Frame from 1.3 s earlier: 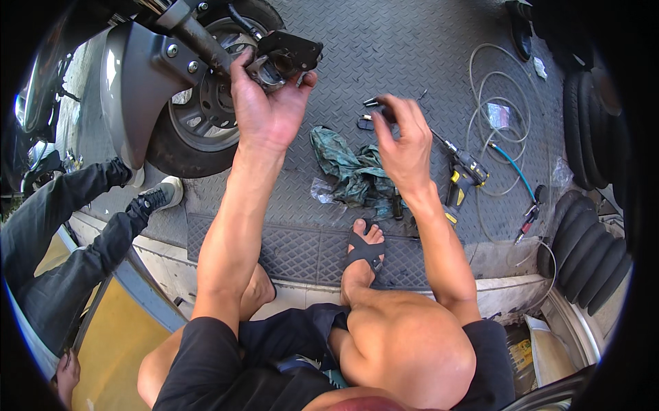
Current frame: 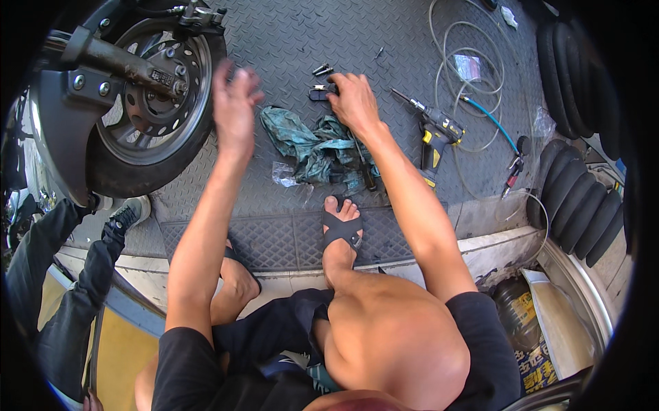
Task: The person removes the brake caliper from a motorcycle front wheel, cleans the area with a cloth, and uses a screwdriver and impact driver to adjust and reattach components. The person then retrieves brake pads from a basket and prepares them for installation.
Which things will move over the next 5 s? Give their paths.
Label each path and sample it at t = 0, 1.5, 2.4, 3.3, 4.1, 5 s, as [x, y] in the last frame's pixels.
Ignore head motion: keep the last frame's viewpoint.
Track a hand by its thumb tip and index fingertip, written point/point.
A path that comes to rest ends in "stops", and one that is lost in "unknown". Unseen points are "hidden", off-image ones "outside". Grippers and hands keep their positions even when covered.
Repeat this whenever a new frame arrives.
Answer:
worn dark brake pad: [321, 92] [340, 112] [347, 120] [349, 129] [347, 134] [316, 90]
left hand: [243, 74]/[236, 67] [335, 114]/[333, 103] [340, 125]/[342, 109] [342, 131]/[341, 119] [344, 138]/[337, 129] [312, 95]/[303, 81]
right hand: [333, 94]/[334, 83] [348, 127]/[353, 125] [352, 128]/[354, 113] [356, 139]/[366, 122] [357, 141]/[364, 127] [375, 101]/[385, 95]

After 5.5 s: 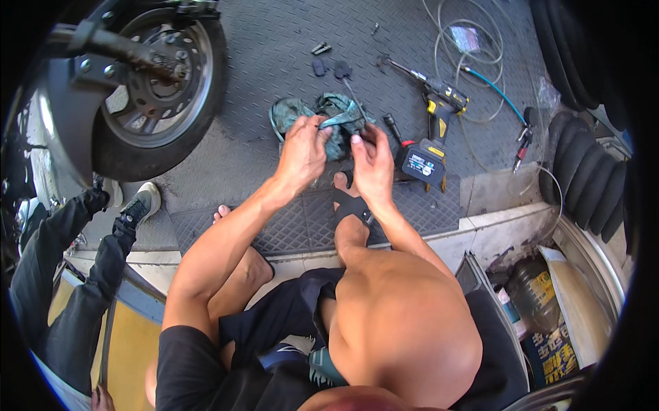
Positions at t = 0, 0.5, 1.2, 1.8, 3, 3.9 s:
teal cloth rag: [327, 121] [231, 341] [223, 212] [169, 160] [209, 119] [222, 86]
left hand: [329, 127]/[326, 125] [306, 114]/[327, 136] [257, 113]/[291, 117] [183, 140]/[189, 124] [126, 179]/[101, 175] [132, 154]/[98, 146]
right hand: [353, 140]/[364, 126] [321, 156]/[302, 160] [364, 196]/[380, 178] [309, 71]/[298, 78] [223, 85]/[219, 82] [212, 64]/[209, 55]

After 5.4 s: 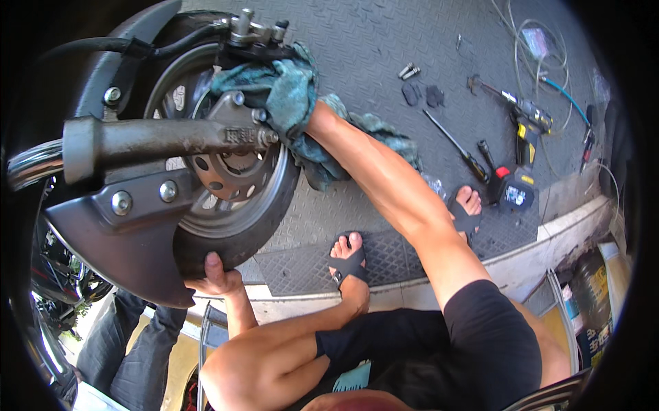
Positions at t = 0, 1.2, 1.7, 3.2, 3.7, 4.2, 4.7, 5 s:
teal cloth rag: [299, 108] [295, 123] [283, 199] [309, 188] [293, 137] [293, 120] [307, 189] [345, 200]
motorcycle front wheel: [224, 152] [227, 163] [223, 156] [223, 185] [223, 170] [231, 156] [230, 156] [225, 172]
left hand: [210, 253]/[161, 242] [201, 239]/[155, 236] [198, 234]/[153, 232] [206, 234]/[170, 229] [209, 241]/[165, 228] [201, 253]/[161, 241] [202, 235]/[153, 231] [204, 241]/[167, 230]
right hand: [250, 92]/[224, 75] [248, 111]/[239, 90] [245, 181]/[239, 161] [308, 160]/[301, 153] [230, 83]/[227, 80] [238, 96]/[222, 78] [259, 172]/[252, 165] [327, 165]/[342, 166]

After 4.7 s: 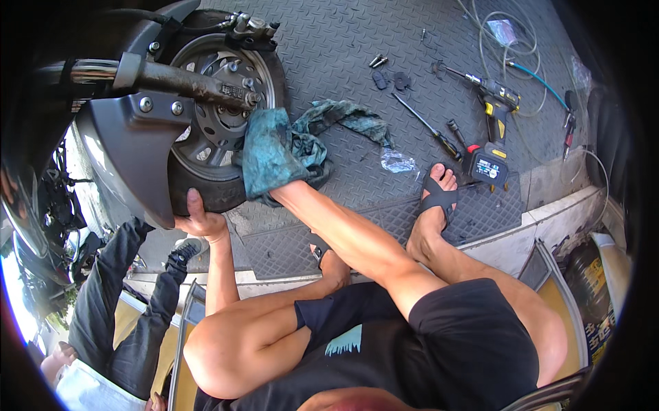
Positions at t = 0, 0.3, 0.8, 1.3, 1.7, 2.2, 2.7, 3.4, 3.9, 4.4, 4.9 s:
teal cloth rag: [283, 152] [315, 160] [325, 146] [328, 151] [328, 151] [328, 151] hidden hidden hidden hidden hidden
motorcycle front wheel: [221, 115] [216, 125] [211, 137] [211, 137] [211, 137] [211, 137] [211, 137] hidden hidden hidden hidden
left hand: [192, 190]/[151, 187] [193, 193]/[163, 187] [329, 176]/[322, 145] [313, 140]/[325, 144] [280, 153]/[288, 164] outside/[322, 409] outside outside outside outside outside
right hand: [247, 146]/[242, 141] [305, 141]/[320, 144] [332, 152]/[339, 151] [327, 167]/[321, 160] [323, 220]/[340, 206] [582, 185]/[582, 162] outside outside [219, 394]/[220, 395] [183, 382]/[183, 382] [191, 384]/[191, 384]

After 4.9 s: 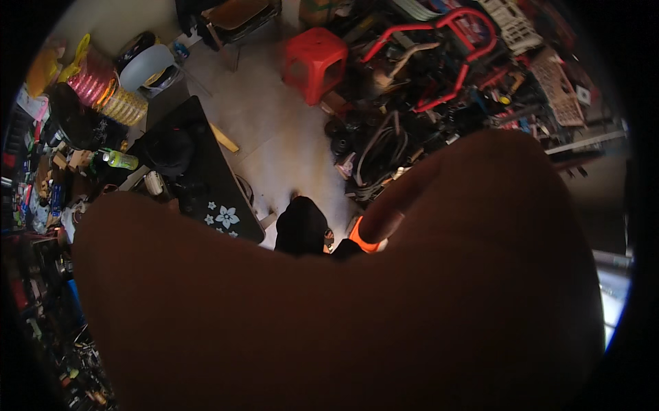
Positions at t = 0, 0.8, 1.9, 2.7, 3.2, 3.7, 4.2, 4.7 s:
red plastic stool: [314, 62] [314, 62] [314, 62] [295, 33] [310, 33] stops
red brake pad package: hidden hidden hidden hidden [376, 51] [374, 58] [379, 43] [361, 51]
red brake pad package: hidden hidden hidden hidden hidden [381, 64] [377, 61] [355, 57]
left hand: [439, 318]/[448, 284] outside [252, 28]/[251, 30] [310, 48]/[313, 47] [362, 48]/[372, 48] [368, 56]/[381, 52] [380, 43]/[382, 48] [362, 50]/[367, 52]
right hand: [385, 273]/[384, 278] [348, 122]/[349, 129] [327, 83]/[323, 90] [333, 65]/[335, 67] [376, 59]/[382, 67] [376, 65]/[380, 68] [379, 67]/[383, 69] [363, 62]/[363, 64]

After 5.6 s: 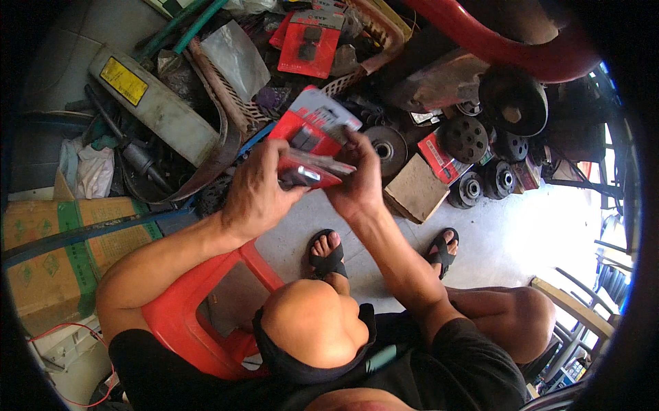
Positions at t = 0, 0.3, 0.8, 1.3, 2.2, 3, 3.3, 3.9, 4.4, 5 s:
red brake pad package: [309, 173] [299, 193] [288, 191] [305, 209] hidden hidden hidden hidden hidden hidden
red brake pad package: [319, 161] [312, 187] [291, 143] [314, 170] hidden hidden hidden hidden hidden hidden
red and white brake pad package: [312, 125] [330, 113] [294, 133] hidden hidden hidden hidden hidden hidden hidden
red brake pad package: [310, 44] [310, 44] [310, 44] [315, 37] [333, 195] [324, 195] stops
red and white brake pad package: [280, 33] [280, 33] [280, 33] [280, 33] [280, 33] [294, 34] [303, 11] [275, 108] [348, 91] [313, 122]
yellow brake pad package: hidden hidden hidden hidden [314, 59] [318, 28] [319, 14] [276, 60] [279, 79] [302, 171]
silvery plastic bag: [236, 60] [236, 60] [236, 60] [236, 60] [236, 60] [234, 79] [237, 79] [218, 64] stops
left hand: [302, 190]/[293, 145] [295, 201]/[292, 177] [305, 185]/[283, 147] [318, 204]/[321, 188] [307, 192]/[308, 177] [230, 80]/[236, 57] [229, 64]/[234, 47] [281, 91]/[291, 81] [255, 80]/[272, 69] [303, 145]/[309, 133]
right hand: [351, 127]/[325, 120] [380, 109]/[362, 100] [320, 142]/[311, 147] [307, 43]/[353, 11] [328, 201]/[341, 183] [314, 47]/[311, 21] [332, 33]/[330, 8] [320, 159]/[317, 110] [373, 123]/[369, 114] [331, 149]/[326, 133]

